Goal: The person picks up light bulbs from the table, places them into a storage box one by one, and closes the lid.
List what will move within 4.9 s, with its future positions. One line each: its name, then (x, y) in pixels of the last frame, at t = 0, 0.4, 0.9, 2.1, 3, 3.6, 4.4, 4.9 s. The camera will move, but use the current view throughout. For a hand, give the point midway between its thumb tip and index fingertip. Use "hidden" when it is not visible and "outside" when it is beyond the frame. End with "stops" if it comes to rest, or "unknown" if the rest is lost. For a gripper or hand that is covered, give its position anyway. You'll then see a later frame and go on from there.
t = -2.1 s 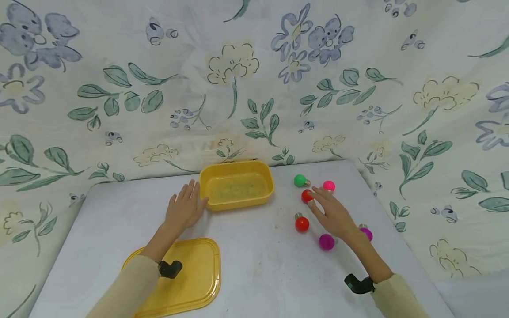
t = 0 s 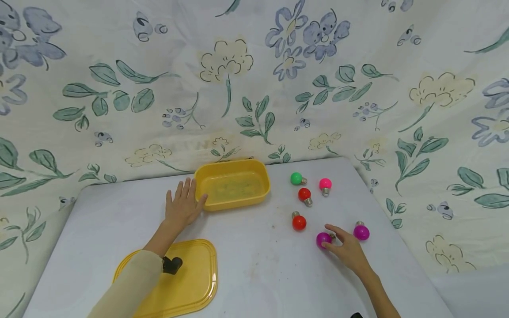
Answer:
purple light bulb: (324, 240) (325, 243) (326, 247) (318, 242) (281, 226) (258, 201) (236, 185) (226, 185)
right hand: (310, 233) (309, 238) (308, 243) (307, 241) (271, 226) (249, 202) (227, 185) (217, 185)

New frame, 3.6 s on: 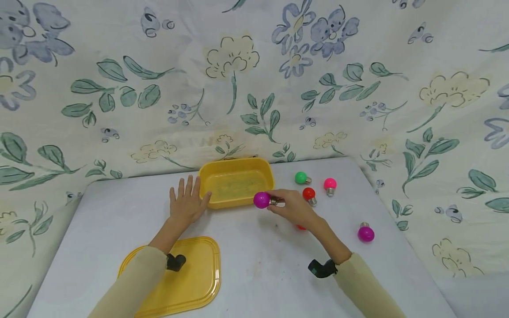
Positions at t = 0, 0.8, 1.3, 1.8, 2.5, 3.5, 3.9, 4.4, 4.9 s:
purple light bulb: (262, 200) (240, 183) (230, 183) (225, 185) (223, 189) (224, 194) stops
right hand: (253, 200) (231, 183) (221, 183) (216, 186) (215, 189) (217, 191) (227, 186) (253, 184) (275, 198)

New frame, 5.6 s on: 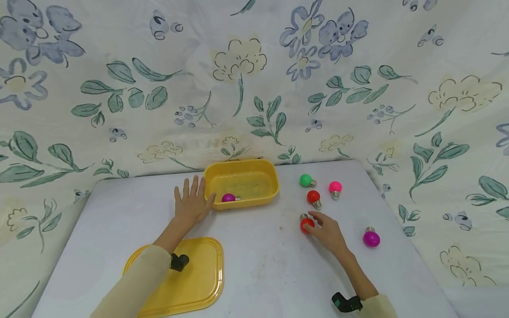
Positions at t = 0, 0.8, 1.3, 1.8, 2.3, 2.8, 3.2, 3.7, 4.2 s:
red light bulb: (307, 224) (306, 225) (306, 224) (298, 210) (277, 191) (257, 184) (251, 185) (247, 187) (246, 190)
right hand: (293, 218) (292, 222) (291, 221) (284, 210) (264, 191) (244, 183) (238, 183) (233, 185) (233, 189)

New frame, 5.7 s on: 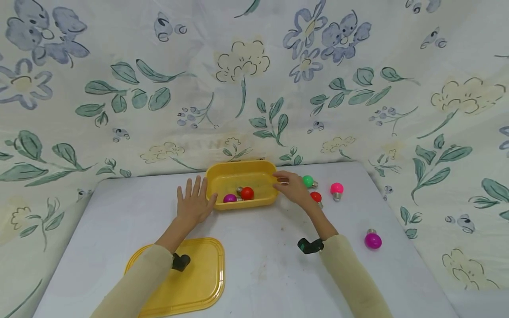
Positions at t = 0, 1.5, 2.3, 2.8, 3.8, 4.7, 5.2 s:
red light bulb: (316, 197) (315, 198) (316, 198) (309, 191) (272, 171) (234, 178) (226, 182)
right hand: (260, 179) (303, 196) (304, 197) (297, 189) (261, 171) (223, 179) (217, 182)

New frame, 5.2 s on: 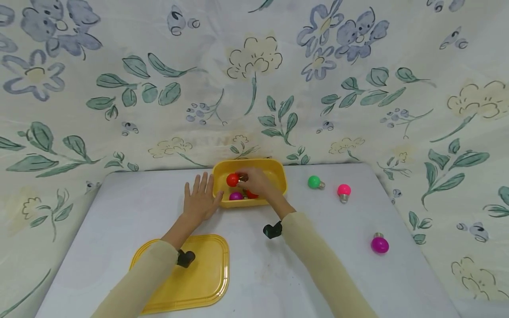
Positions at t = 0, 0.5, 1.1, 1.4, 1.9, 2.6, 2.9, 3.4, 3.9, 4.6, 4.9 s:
red light bulb: (233, 179) (228, 185) (225, 186) (225, 186) (226, 190) stops
right hand: (223, 180) (217, 183) (216, 184) (216, 184) (219, 180) (237, 179) (248, 180) (268, 186) (301, 184) (340, 202) (352, 212)

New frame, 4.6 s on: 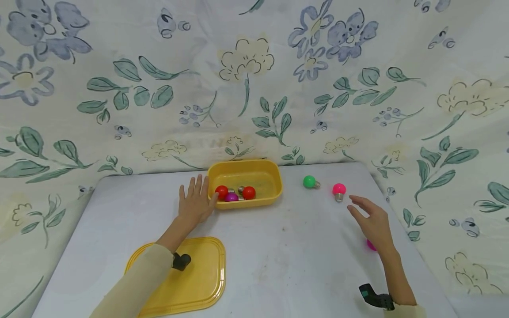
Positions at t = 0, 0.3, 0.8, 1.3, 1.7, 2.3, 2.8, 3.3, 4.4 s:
purple light bulb: (371, 245) (371, 245) (371, 245) (375, 242) (376, 242) (373, 241) (360, 232) (343, 219) (297, 194)
right hand: (335, 201) (347, 211) (356, 223) (359, 234) (358, 236) (354, 236) (342, 229) (324, 216) (279, 192)

